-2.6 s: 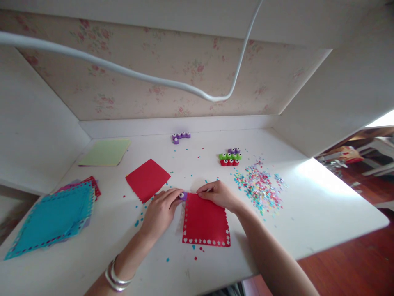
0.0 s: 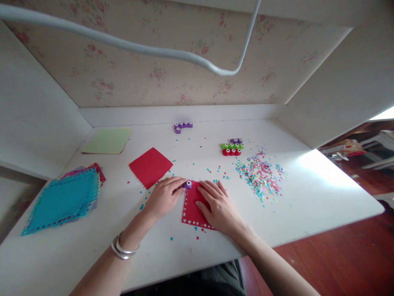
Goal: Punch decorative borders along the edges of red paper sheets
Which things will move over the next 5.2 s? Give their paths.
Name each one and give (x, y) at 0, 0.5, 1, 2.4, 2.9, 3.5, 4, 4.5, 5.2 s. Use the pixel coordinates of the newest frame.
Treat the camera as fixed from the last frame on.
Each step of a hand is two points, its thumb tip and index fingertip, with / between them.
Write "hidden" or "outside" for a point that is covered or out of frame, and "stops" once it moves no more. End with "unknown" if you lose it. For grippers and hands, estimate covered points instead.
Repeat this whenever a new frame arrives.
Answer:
red paper sheet with punched border: (202, 206) (203, 207) (204, 208) (205, 208) (208, 211) (208, 210) (208, 208) (210, 210) (206, 204)
left hand: (184, 188)/(189, 181) (183, 188)/(189, 181) (183, 188)/(189, 181) (192, 179)/(188, 185) (195, 183)/(189, 183) (194, 185)/(190, 183) (193, 182)/(186, 187) (190, 178)/(187, 184) (187, 192)/(186, 187)

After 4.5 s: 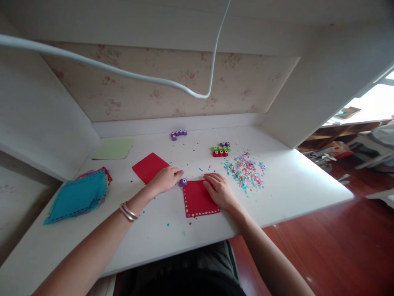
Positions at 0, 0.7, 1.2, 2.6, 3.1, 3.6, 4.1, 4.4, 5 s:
small purple craft punch: (183, 183) (180, 181) (178, 180) (179, 183) (180, 183) (179, 183) (178, 182) (179, 183) (177, 176)
left hand: (183, 173)/(181, 179) (180, 185)/(181, 182) (180, 183)/(179, 183) (180, 185)/(179, 187) (181, 186)/(181, 184) (179, 183)/(180, 184) (179, 184)/(180, 182) (179, 185)/(179, 179) (175, 177)/(177, 175)
right hand: (206, 182)/(201, 178) (185, 181)/(179, 179) (181, 180)/(178, 180) (184, 184)/(182, 185) (186, 182)/(180, 182) (186, 184)/(178, 182) (185, 183)/(178, 177) (186, 185)/(180, 177) (194, 182)/(189, 178)

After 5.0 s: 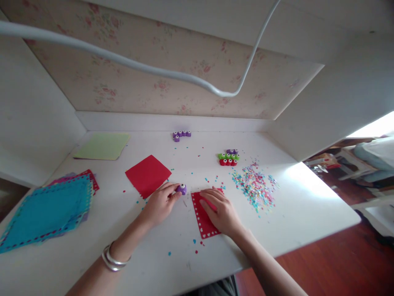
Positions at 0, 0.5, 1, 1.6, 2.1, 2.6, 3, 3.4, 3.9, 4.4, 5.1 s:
red paper sheet with punched border: (211, 213) (213, 213) (213, 213) (213, 213) (213, 213) (213, 213) (210, 202) (205, 196) (209, 195) stops
small purple craft punch: (182, 189) (185, 192) (209, 163) (224, 149) stops
small purple craft punch: (176, 139) (176, 139) (176, 139) (176, 139) (175, 138) (176, 172) (178, 172) (178, 178) (182, 186) (186, 190) (190, 195)
left hand: (180, 192)/(183, 187) (181, 192)/(182, 200) (185, 198)/(188, 196) (184, 198)/(189, 198) (185, 205)/(190, 200) (176, 191)/(180, 185) (178, 181)/(178, 167) (176, 182)/(179, 171) (181, 189)/(185, 182) (183, 194)/(186, 187) (186, 196)/(192, 189)
right hand: (205, 201)/(198, 195) (185, 185)/(182, 191) (211, 162)/(210, 160) (224, 146)/(224, 147) (177, 140)/(173, 136) (193, 170)/(187, 165) (201, 218)/(193, 203) (199, 203)/(192, 190) (214, 181)/(214, 179) (218, 178)/(219, 181) (216, 178)/(217, 180)

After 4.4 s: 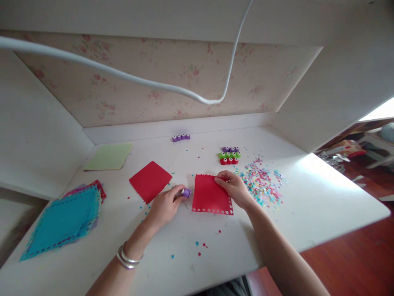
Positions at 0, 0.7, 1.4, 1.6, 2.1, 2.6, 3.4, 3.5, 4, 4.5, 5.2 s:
small purple craft punch: (185, 193) (189, 197) (191, 199) (191, 199) (193, 200) (193, 201) (192, 208) (192, 208) (192, 208) (192, 207) (195, 211)
left hand: (183, 196)/(185, 189) (186, 199)/(191, 191) (189, 203)/(195, 193) (189, 202)/(195, 194) (192, 204)/(196, 194) (190, 206)/(195, 194) (190, 213)/(195, 203) (189, 212)/(195, 204) (189, 212)/(196, 203) (189, 211)/(196, 203) (196, 204)/(197, 207)
right hand: (215, 178)/(218, 181) (214, 179)/(216, 181) (214, 181)/(215, 184) (214, 182)/(215, 184) (214, 181)/(215, 182) (214, 184)/(212, 174) (208, 201)/(202, 193) stops

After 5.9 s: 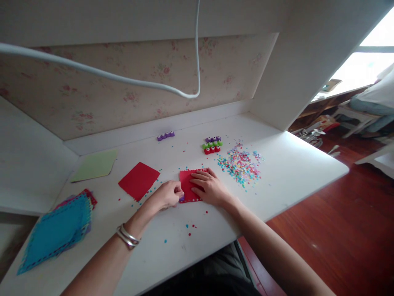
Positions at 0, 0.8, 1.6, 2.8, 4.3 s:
small purple craft punch: (181, 199) (171, 195) (204, 139) stops
small purple craft punch: (172, 134) (172, 134) (172, 134) (170, 147) (170, 189)
left hand: (183, 194)/(180, 197) (169, 199)/(174, 189) (181, 206)/(187, 201) (173, 199)/(179, 195) (185, 203)/(186, 195)
right hand: (194, 188)/(189, 183) (191, 188)/(185, 181) (201, 136)/(203, 137) (169, 148)/(168, 142) (215, 172)/(212, 169)

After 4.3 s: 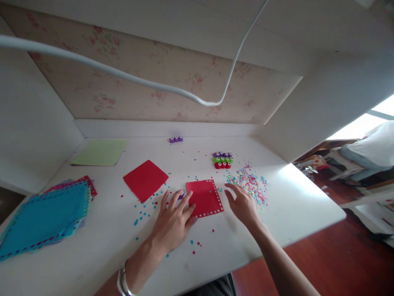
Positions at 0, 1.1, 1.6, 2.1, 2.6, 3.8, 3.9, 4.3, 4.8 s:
red paper sheet with punched border: (204, 198) (201, 198) (206, 206) (208, 200) (206, 203) (201, 203) stops
small purple craft punch: (181, 197) (180, 197) (182, 197) (182, 196) (185, 200) (189, 211) stops
left hand: (196, 216)/(196, 207) (181, 203)/(183, 192) (183, 202)/(183, 195) (180, 200)/(182, 192) (183, 203)/(185, 195) (187, 215)/(192, 207) stops
right hand: (228, 190)/(224, 186) (206, 193)/(209, 178) (205, 188)/(203, 186) (211, 181)/(210, 184) (207, 183)/(207, 185) (201, 203)/(196, 195) unknown

